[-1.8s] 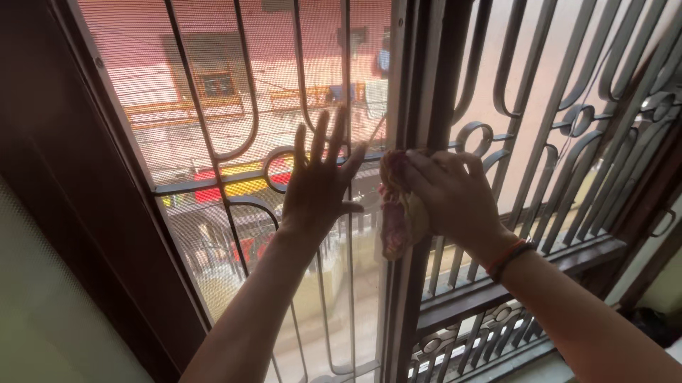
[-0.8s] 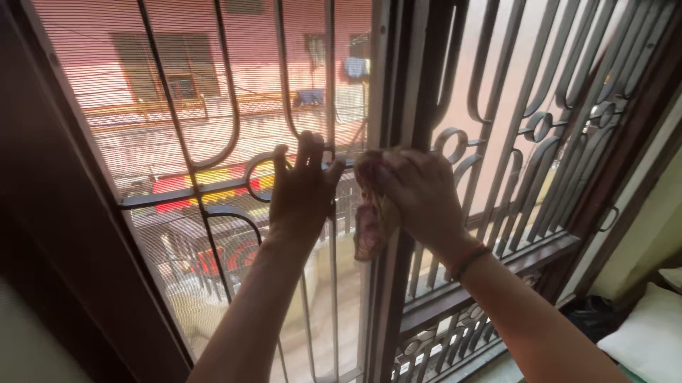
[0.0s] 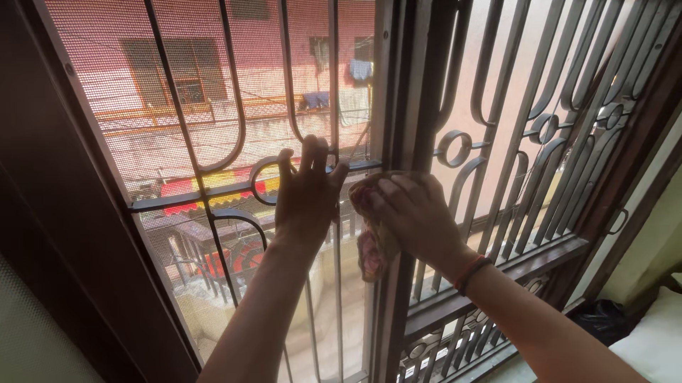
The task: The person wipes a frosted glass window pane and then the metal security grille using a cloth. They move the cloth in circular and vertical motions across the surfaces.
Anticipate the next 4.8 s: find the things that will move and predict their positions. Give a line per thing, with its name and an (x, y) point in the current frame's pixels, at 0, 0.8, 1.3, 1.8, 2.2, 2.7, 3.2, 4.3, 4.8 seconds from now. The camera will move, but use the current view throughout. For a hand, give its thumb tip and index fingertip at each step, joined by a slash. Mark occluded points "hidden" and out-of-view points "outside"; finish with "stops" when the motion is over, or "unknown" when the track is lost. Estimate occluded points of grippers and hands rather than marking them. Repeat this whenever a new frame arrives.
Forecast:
pink and yellow cloth: (374, 221) (385, 185) (387, 183) (385, 201) (389, 226) (389, 235) (391, 204) (382, 205) (391, 151)
left hand: (329, 199)/(338, 158) (344, 213)/(345, 164) (341, 214)/(346, 162) (344, 217)/(346, 163) (341, 212)/(346, 162) (337, 206)/(344, 161) (342, 212)/(347, 162) (334, 194)/(343, 163) (338, 192)/(346, 160)
right hand: (380, 215)/(374, 193) (393, 170)/(389, 145) (396, 176)/(395, 149) (385, 188)/(391, 165) (390, 208)/(387, 188) (391, 220)/(387, 201) (394, 192)/(395, 167) (381, 195)/(385, 172) (387, 149)/(396, 120)

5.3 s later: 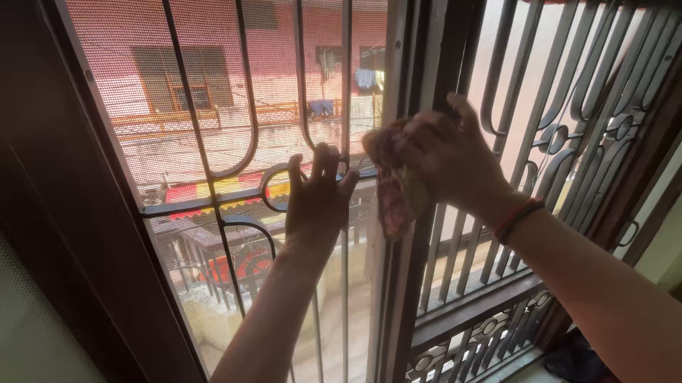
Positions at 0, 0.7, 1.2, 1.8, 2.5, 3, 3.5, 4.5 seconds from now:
pink and yellow cloth: (395, 178) (421, 124) (405, 224) (403, 156) (401, 141) (402, 127) (393, 164) (386, 196)
right hand: (398, 176)/(395, 144) (420, 127)/(431, 85) (401, 238)/(399, 189) (395, 169)/(390, 148) (397, 173)/(399, 131) (396, 160)/(401, 134) (386, 185)/(395, 160) (382, 214)/(386, 197)

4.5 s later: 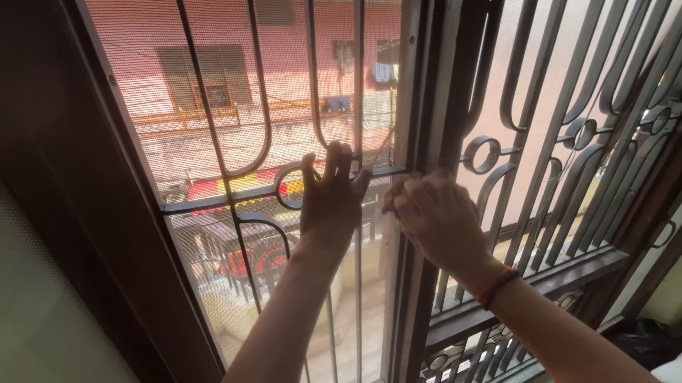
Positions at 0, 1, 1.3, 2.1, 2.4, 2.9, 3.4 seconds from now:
pink and yellow cloth: (401, 195) (411, 151) (407, 182) (408, 135) (400, 200) (402, 221) (406, 179)
left hand: (348, 197)/(362, 166) (353, 217)/(358, 166) (351, 210)/(359, 166) (343, 196)/(357, 167) (343, 204)/(355, 168) (347, 211)/(358, 167) (355, 218)/(359, 168)
right hand: (396, 212)/(401, 195) (401, 185)/(410, 160) (400, 209)/(408, 188) (407, 167)/(410, 146) (406, 217)/(402, 205) (418, 237)/(408, 225) (409, 195)/(407, 184)

